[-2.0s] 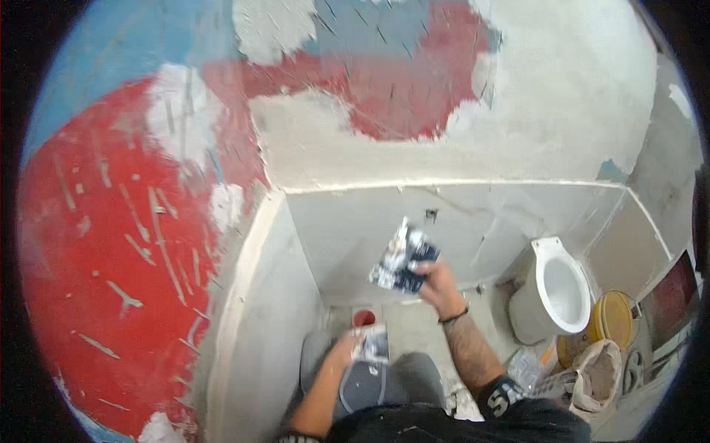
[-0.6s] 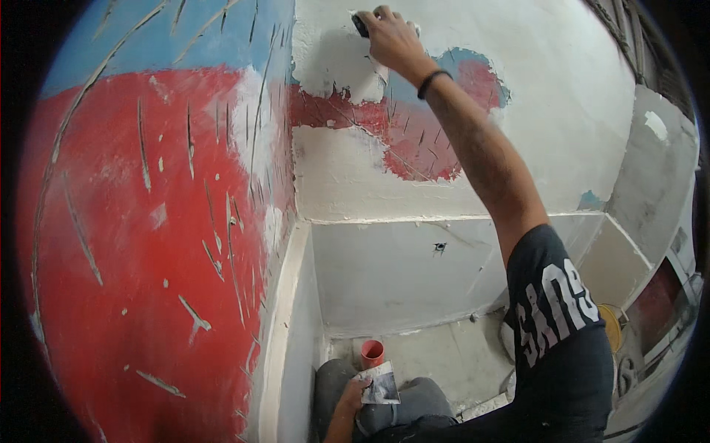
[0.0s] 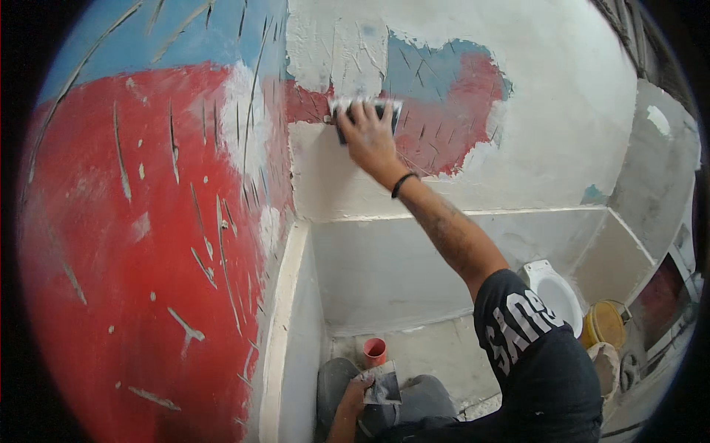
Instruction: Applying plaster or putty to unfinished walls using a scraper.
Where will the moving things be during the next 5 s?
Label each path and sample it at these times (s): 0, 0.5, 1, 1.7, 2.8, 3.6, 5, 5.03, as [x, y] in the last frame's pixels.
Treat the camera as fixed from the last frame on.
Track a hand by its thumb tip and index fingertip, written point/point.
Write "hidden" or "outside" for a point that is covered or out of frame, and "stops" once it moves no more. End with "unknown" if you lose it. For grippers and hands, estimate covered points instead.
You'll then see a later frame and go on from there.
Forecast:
dark blue steel scraper: [365, 119] [349, 17] [333, 147] [307, 127] [482, 410] outside outside outside
silver steel scraper: [380, 384] [380, 385] [378, 384] [374, 387] [424, 335] [383, 332] [369, 349] [370, 350]
left hand: [372, 377]/[377, 374] [374, 378]/[380, 375] [371, 377]/[376, 374] [367, 382]/[371, 380] [418, 345]/[429, 331] [375, 329]/[383, 327] [367, 345]/[371, 341] [367, 346]/[372, 342]
right hand: [351, 129]/[345, 108] [341, 27]/[333, 12] [321, 148]/[315, 131] [306, 136]/[300, 119] [477, 426]/[485, 403] outside outside outside

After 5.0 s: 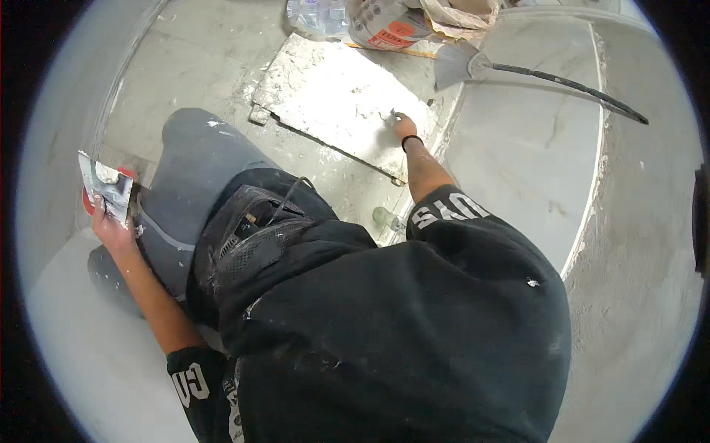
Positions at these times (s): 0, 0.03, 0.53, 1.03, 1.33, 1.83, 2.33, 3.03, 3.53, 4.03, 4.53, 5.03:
dark blue steel scraper: [396, 119] [396, 118] [389, 139] [335, 66] [125, 125] [147, 133] [139, 95] [146, 144] [142, 107] [124, 193] [97, 157] [118, 197]
silver steel scraper: [106, 189] [108, 188] [113, 197] [143, 164] [112, 181] [114, 180] [96, 211] [97, 204] [104, 193] [108, 178] [98, 185] [103, 179]
left hand: [99, 196]/[100, 180] [100, 197]/[101, 180] [104, 194]/[107, 178] [126, 183]/[123, 166] [100, 195]/[97, 177] [98, 207]/[96, 186] [89, 253]/[84, 224] [108, 224]/[84, 205] [93, 220]/[89, 203] [99, 188]/[86, 184] [103, 207]/[84, 189] [99, 200]/[86, 199]
right hand: [396, 122]/[396, 114] [394, 123]/[394, 115] [405, 141]/[404, 135] [352, 66]/[351, 34] [153, 121]/[113, 110] [180, 125]/[127, 135] [161, 70]/[138, 69] [171, 144]/[119, 142] [158, 99]/[133, 94] [135, 149]/[114, 176] [111, 125]/[94, 156] [126, 149]/[113, 182]

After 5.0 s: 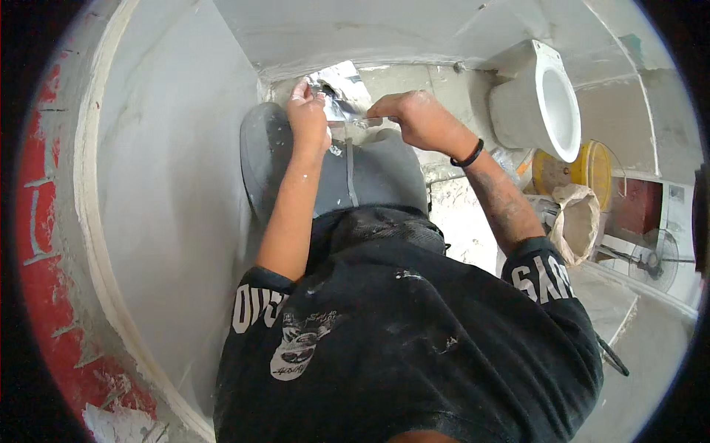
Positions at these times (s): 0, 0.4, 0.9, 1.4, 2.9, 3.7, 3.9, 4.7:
dark blue steel scraper: [361, 122] [363, 104] [440, 87] [410, 120] [428, 119] [445, 94] [440, 88] [421, 120]
silver steel scraper: [339, 92] [347, 89] [341, 80] [354, 102] [409, 101] [371, 97] [364, 96] [373, 99]
left hand: [323, 95]/[312, 77] [328, 92]/[313, 72] [318, 90]/[312, 70] [340, 118]/[337, 75] [385, 126]/[407, 96] [354, 113]/[358, 87] [363, 104]/[355, 83] [357, 104]/[354, 85]
right hand: [405, 118]/[374, 114] [399, 103]/[371, 96] [443, 98]/[423, 81] [419, 138]/[404, 100] [433, 121]/[432, 109] [455, 120]/[442, 91] [444, 116]/[440, 91] [420, 132]/[413, 103]

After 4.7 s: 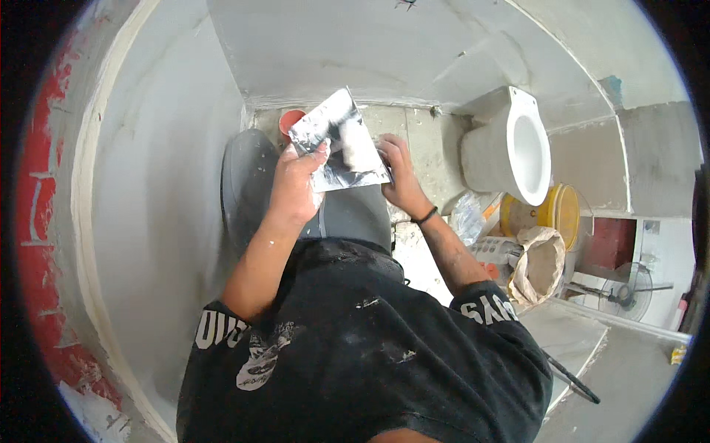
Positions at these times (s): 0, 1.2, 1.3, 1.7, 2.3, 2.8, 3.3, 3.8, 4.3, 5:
dark blue steel scraper: [385, 164] [345, 164] [341, 166] [347, 149] [344, 141] [339, 136] [401, 125] [405, 150] [412, 166] [400, 162]
silver steel scraper: [339, 143] [318, 137] [317, 134] [312, 132] [321, 129] [319, 125] [324, 130] [324, 131] [323, 121] [364, 160]
left hand: [324, 147]/[324, 128] [314, 140]/[317, 126] [316, 134]/[319, 124] [306, 126]/[310, 119] [310, 125]/[306, 112] [306, 122]/[308, 113] [302, 128]/[312, 118] [301, 132]/[308, 118] [308, 130]/[306, 111] [359, 174]/[371, 142]
right hand: [384, 175]/[378, 147] [372, 176]/[351, 157] [365, 174]/[345, 158] [376, 165]/[356, 150] [374, 155]/[353, 139] [373, 149]/[348, 137] [406, 153]/[400, 118] [414, 173]/[406, 143] [425, 174]/[430, 146] [409, 159]/[409, 146]

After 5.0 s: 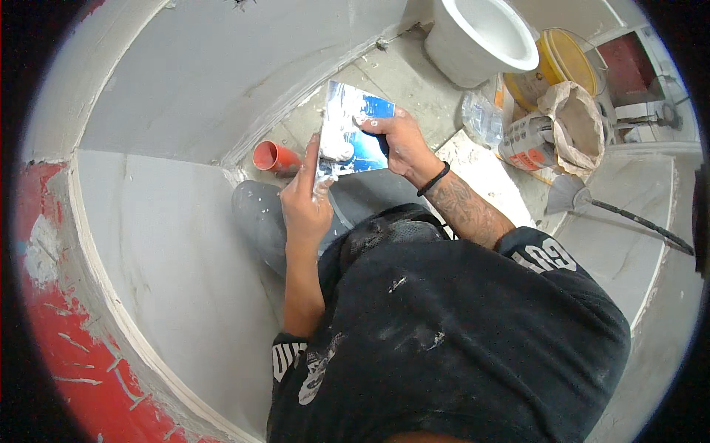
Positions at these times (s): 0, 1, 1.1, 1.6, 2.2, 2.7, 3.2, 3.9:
dark blue steel scraper: [357, 131] [380, 100] [365, 93] [346, 143] [356, 99] [358, 116] [325, 190] [319, 116]
silver steel scraper: [317, 161] [294, 157] [294, 157] [295, 157] [284, 155] [282, 153] [270, 153] [281, 147]
left hand: [324, 174]/[310, 141] [284, 168]/[282, 154] [286, 166]/[284, 153] [284, 162]/[282, 148] [274, 163]/[273, 151] [272, 160]/[265, 148] [264, 156]/[262, 149] [267, 156]/[270, 146]
right hand: [362, 124]/[355, 110] [399, 110]/[376, 89] [377, 113]/[362, 84] [368, 148]/[325, 139] [372, 114]/[354, 87] [378, 135]/[349, 111] [363, 172]/[332, 178] [344, 121]/[313, 108]

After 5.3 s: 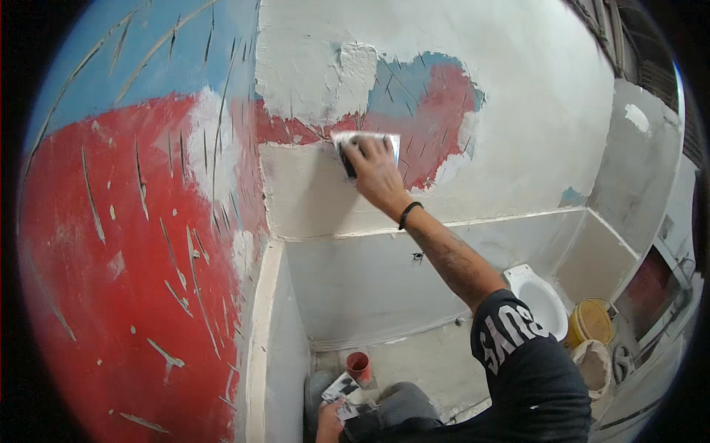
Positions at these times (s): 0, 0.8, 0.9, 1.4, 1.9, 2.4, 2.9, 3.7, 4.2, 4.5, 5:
dark blue steel scraper: [365, 153] [352, 160] [360, 120] [348, 116] [362, 57] [346, 148] [328, 103] [399, 342] [403, 335] [401, 355] [409, 311]
silver steel scraper: [342, 396] [338, 396] [341, 396] [346, 396] [347, 396] [342, 394] [347, 396] [350, 341] [349, 340] [355, 348] [349, 382]
left hand: [344, 401]/[344, 394] [339, 402]/[339, 392] [338, 401]/[339, 392] [342, 399]/[343, 391] [343, 399]/[344, 390] [339, 397]/[341, 389] [341, 398]/[342, 391] [340, 345]/[339, 334] [344, 341]/[342, 332] [353, 348]/[350, 340] [347, 373]/[350, 365]
right hand: [360, 159]/[350, 142] [344, 160]/[335, 141] [345, 128]/[336, 107] [328, 130]/[326, 112] [352, 70]/[335, 49] [339, 155]/[323, 135] [312, 114]/[306, 94] [405, 357]/[386, 333] [429, 341]/[399, 329] [412, 356]/[384, 354] [420, 314]/[405, 287]

